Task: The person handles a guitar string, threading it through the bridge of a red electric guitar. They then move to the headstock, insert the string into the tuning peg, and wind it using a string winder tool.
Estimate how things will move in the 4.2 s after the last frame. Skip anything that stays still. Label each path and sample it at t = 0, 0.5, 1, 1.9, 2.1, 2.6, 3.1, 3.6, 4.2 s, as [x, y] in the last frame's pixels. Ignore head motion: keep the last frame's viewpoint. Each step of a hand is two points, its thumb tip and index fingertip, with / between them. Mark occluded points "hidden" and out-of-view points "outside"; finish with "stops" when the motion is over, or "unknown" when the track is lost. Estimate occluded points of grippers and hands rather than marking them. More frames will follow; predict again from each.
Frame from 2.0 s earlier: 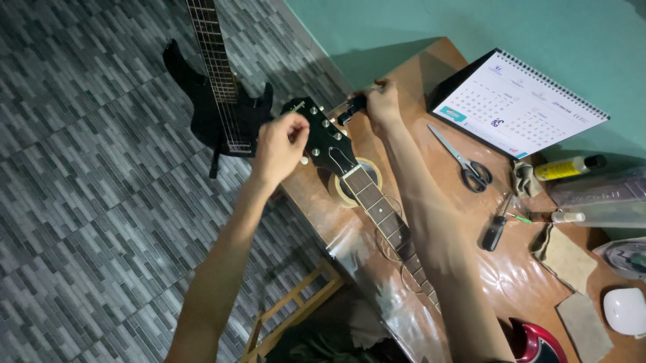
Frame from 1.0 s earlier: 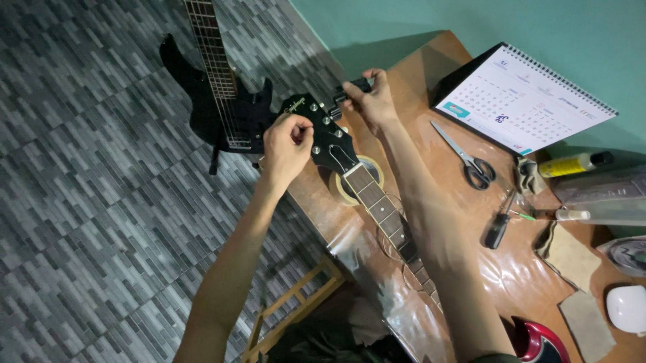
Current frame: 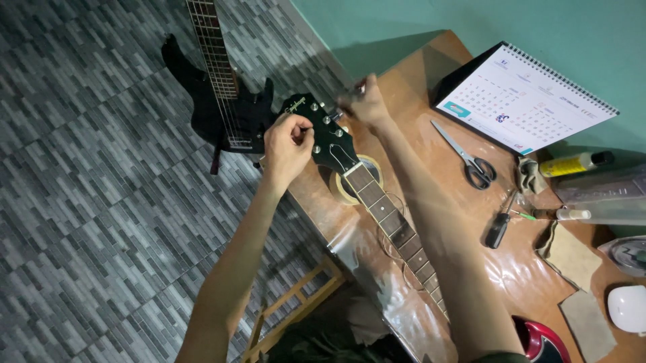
black string winder: [348, 100] [352, 114] [349, 96] [376, 111] [372, 111] [370, 110] [371, 111] [372, 106] [353, 112]
left hand: [312, 131]/[311, 128] [310, 126]/[310, 123] [318, 113]/[327, 121] [331, 126]/[337, 129] [328, 128]/[330, 132] [323, 134]/[324, 138] [334, 113]/[342, 108] [356, 130]/[354, 115] [347, 118]/[351, 108]
right hand: [338, 98]/[354, 86] [344, 111]/[359, 99] [336, 96]/[355, 86] [372, 106]/[391, 95] [367, 107]/[385, 97] [364, 104]/[381, 95] [367, 104]/[383, 96] [363, 105]/[380, 93] [355, 106]/[361, 99]

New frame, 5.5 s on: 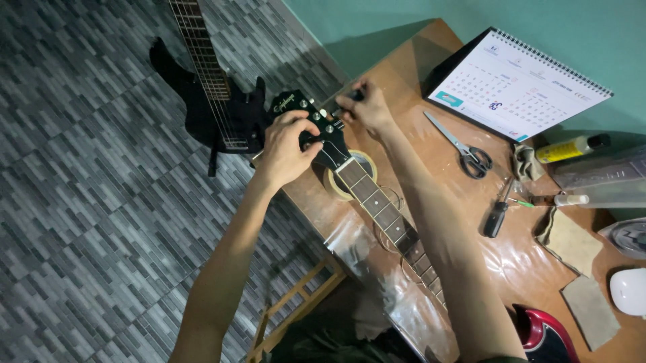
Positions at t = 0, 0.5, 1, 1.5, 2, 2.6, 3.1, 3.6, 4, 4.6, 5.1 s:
black string winder: [349, 103] [358, 114] [351, 100] [352, 103] [352, 97] [350, 97] [352, 108] [355, 115] [347, 102] [346, 105] [346, 98]
left hand: [319, 145]/[315, 133] [322, 150]/[315, 132] [323, 150]/[315, 129] [322, 151]/[315, 129] [335, 124]/[331, 122] [336, 104]/[335, 102] [337, 102]/[334, 100] [332, 99]/[330, 101] [325, 100]/[324, 101] [322, 100]/[322, 102] [321, 104]/[322, 104]
right hand: [335, 100]/[352, 89] [344, 115]/[360, 102] [339, 100]/[354, 93] [339, 106]/[351, 94] [342, 101]/[356, 90] [342, 103]/[354, 92] [339, 111]/[352, 98] [345, 118]/[356, 103] [337, 105]/[350, 93] [335, 107]/[346, 96] [337, 102]/[349, 88]

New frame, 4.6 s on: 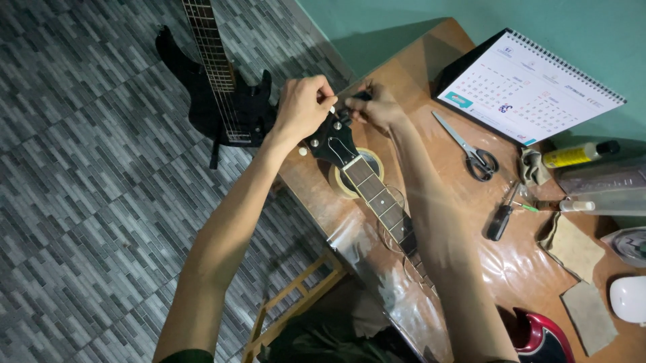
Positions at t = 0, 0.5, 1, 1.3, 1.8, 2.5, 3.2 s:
black string winder: [355, 103] [356, 95] [358, 94] [361, 118] [355, 103] [399, 125] [405, 139]
left hand: [332, 97]/[332, 99] [331, 101]/[331, 101] [329, 101]/[330, 101] [332, 103]/[331, 101] [330, 103]/[330, 101] [334, 109]/[332, 107] [343, 121]/[335, 107]
right hand: [344, 104]/[354, 94] [346, 99]/[358, 86] [349, 98]/[359, 85] [351, 119]/[359, 108] [342, 102]/[351, 92] [394, 124]/[407, 113] [426, 177]/[438, 162]

